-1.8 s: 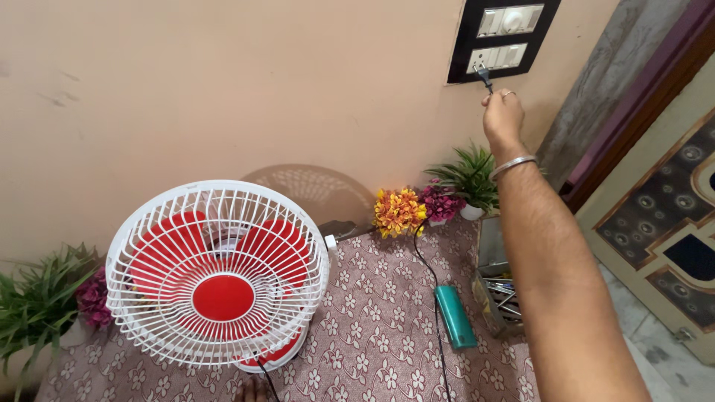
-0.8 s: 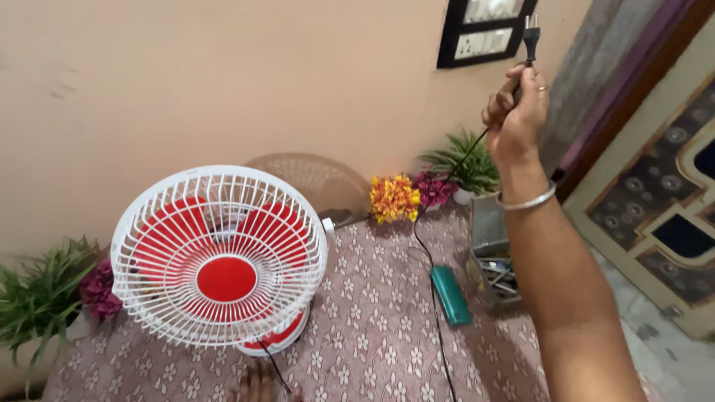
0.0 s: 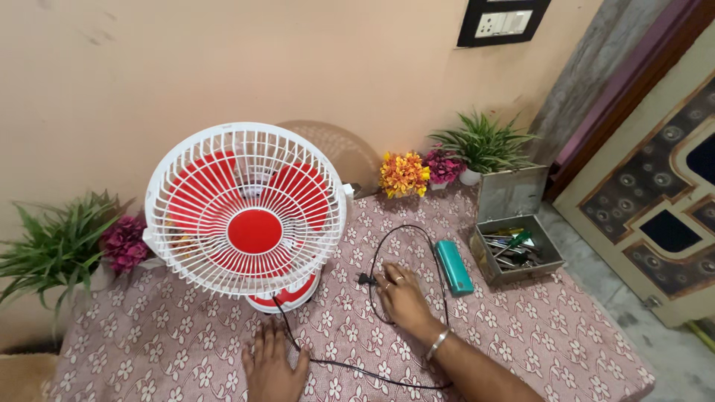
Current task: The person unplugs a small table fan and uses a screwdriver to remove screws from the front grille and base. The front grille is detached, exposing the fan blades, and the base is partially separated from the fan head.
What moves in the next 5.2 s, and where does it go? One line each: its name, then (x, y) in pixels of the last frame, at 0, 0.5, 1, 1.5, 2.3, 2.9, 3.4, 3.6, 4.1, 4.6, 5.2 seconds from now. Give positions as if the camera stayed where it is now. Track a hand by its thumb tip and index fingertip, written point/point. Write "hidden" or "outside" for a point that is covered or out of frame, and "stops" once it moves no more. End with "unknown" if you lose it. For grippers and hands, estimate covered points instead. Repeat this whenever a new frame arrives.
red and white table fan: (250, 217) (250, 217) (250, 217) (250, 217) (250, 217) (250, 217) (253, 201) (256, 203) (266, 203) (273, 198) (294, 189)
left hand: (305, 344)/(272, 320) (304, 346)/(273, 322) (304, 346)/(272, 321) (305, 345)/(274, 325) (301, 347)/(272, 327) (179, 314)/(167, 295) (138, 234)/(130, 222) (157, 249)/(143, 226) (170, 253)/(154, 231) (158, 285)/(141, 256) (286, 291)/(246, 280)
right hand: (378, 291)/(375, 275) (360, 371)/(369, 314) (354, 366)/(336, 340) (346, 362)/(325, 357) (340, 344)/(323, 342) (354, 235)/(353, 209) (327, 196)/(316, 175) (330, 207)/(319, 181) (347, 215)/(343, 173) (380, 188)/(363, 171) (323, 306)/(333, 274)

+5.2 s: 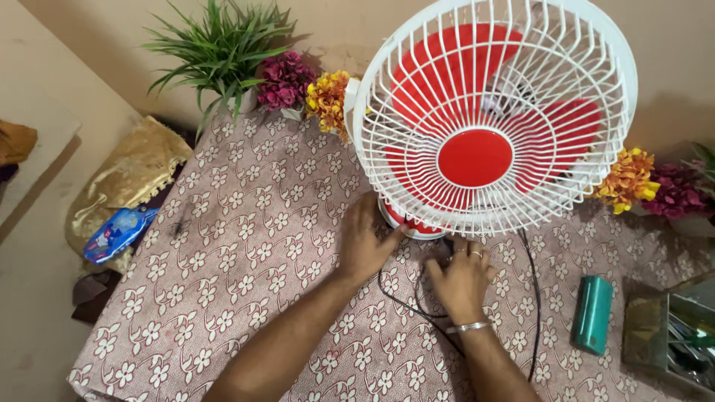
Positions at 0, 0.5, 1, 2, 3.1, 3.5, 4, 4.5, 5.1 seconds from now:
red and white table fan: (486, 127) (472, 128) (462, 129) (465, 132) (446, 195) (423, 224) (416, 226) (423, 228) (411, 228)
black power plug with cord: hidden (535, 253) (561, 259) stops
left hand: (407, 228)/(375, 191) (407, 231)/(383, 196) (398, 224)/(374, 187) (374, 172)/(345, 102) (395, 116)/(385, 96) (426, 137)/(412, 135) (436, 131)/(426, 133) (407, 198)/(379, 143) (370, 189)/(352, 160)
right hand: (426, 260)/(454, 237) (528, 250)/(542, 243) (564, 201)/(540, 182) (578, 196)/(559, 150) (539, 278)/(497, 238) (469, 312)/(437, 287) (440, 311)/(418, 306) (505, 300)/(487, 289) (506, 242)/(507, 234)

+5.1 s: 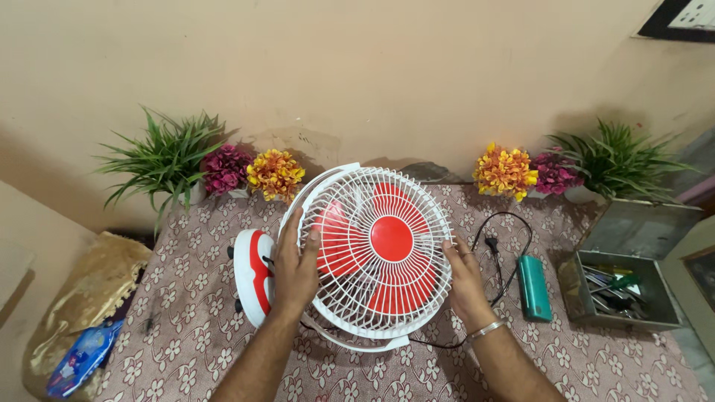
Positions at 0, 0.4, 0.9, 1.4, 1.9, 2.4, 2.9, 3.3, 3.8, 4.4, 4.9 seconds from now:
left hand: (315, 230)/(297, 210) (311, 236)/(297, 212) (321, 249)/(303, 215) (334, 246)/(304, 207) (315, 234)/(288, 208) (325, 323)/(306, 307) (303, 305)/(301, 294) (372, 336)/(374, 325) (375, 333)/(375, 322) (374, 330)/(371, 321) (377, 336)/(374, 320)
right hand: (446, 243)/(451, 237) (449, 244)/(453, 230) (448, 247)/(455, 232) (444, 249)/(457, 227) (458, 246)/(457, 232) (458, 252)/(460, 237) (454, 270)/(462, 256) (454, 271)/(460, 254) (454, 282)/(434, 276) (439, 305)/(447, 282) (417, 326)/(430, 288)

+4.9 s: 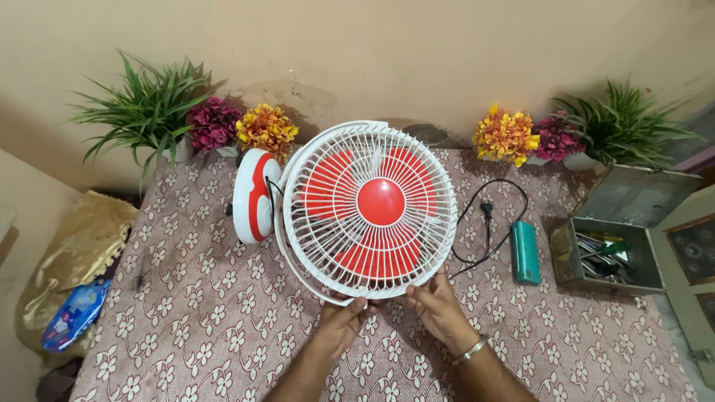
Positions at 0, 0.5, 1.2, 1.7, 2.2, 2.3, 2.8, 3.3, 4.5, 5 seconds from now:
red and white table fan: (357, 210) (356, 210) (361, 207) (363, 203) (368, 205) (368, 204) (376, 202) (373, 201) (361, 199) (356, 201)
left hand: (365, 297)/(362, 281) (364, 302)/(365, 285) (366, 298)/(370, 285) (367, 297)/(372, 283) (363, 298)/(372, 280) (362, 297)/(370, 279) (368, 300)/(374, 283) (364, 297)/(375, 279) (367, 292)/(369, 276) (344, 289)/(335, 269)
right hand: (405, 287)/(419, 250) (407, 287)/(420, 255) (407, 282)/(407, 269) (408, 279)/(405, 272) (413, 288)/(409, 286) (414, 293)/(409, 294) (419, 292)/(412, 293) (419, 286)/(402, 287) (415, 273)/(424, 252) (389, 286)/(386, 234)

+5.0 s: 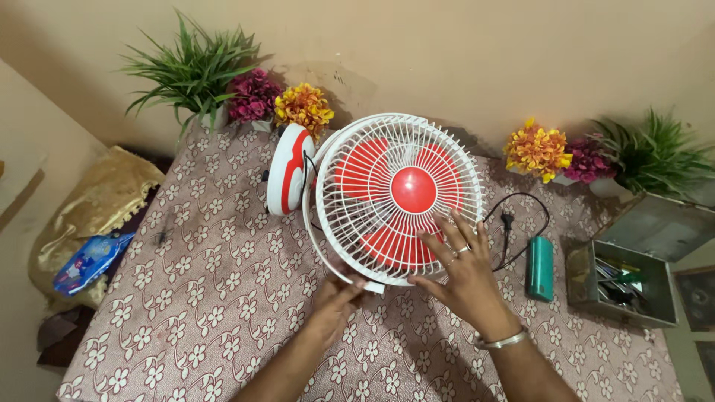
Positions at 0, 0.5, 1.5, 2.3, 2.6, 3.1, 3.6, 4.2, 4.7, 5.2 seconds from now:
green-handled screwdriver: (626, 277) (626, 277) (626, 277) (651, 279) (662, 279) (620, 266) (649, 267) (536, 295) (553, 289) (553, 289)
left hand: (363, 281)/(353, 261) (380, 251)/(358, 188) (378, 245)/(346, 176) stops
right hand: (410, 284)/(415, 233) (412, 285)/(417, 229) (569, 284)/(578, 289) (631, 290)/(618, 280) (649, 281)/(658, 276) (630, 283)/(624, 276) (649, 286)/(650, 273) (501, 308)/(521, 301) (629, 273)/(627, 270) (609, 285)/(620, 276)

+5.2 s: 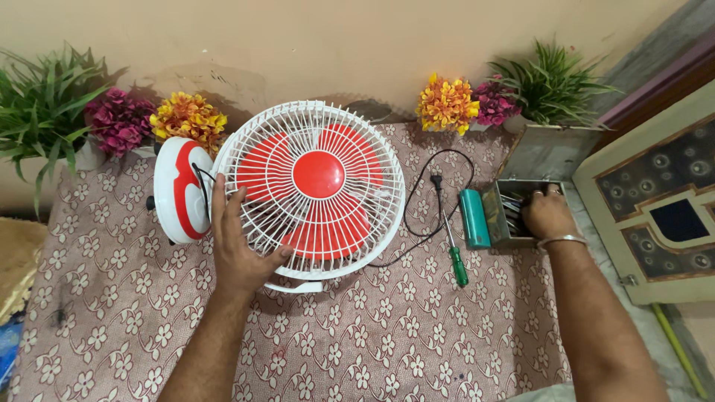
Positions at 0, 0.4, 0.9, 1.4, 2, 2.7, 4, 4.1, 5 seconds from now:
yellow tester screwdriver: hidden hidden (462, 243) (442, 256) (432, 246) (389, 257) (413, 280) (409, 275) (389, 264)
right hand: (529, 208)/(536, 196) (534, 194)/(537, 193) (459, 247)/(464, 246) (438, 268)/(447, 270) (431, 246)/(427, 240) (379, 263)/(379, 259) (405, 282)/(411, 274) (404, 282)/(407, 273) (378, 278)/(379, 266)

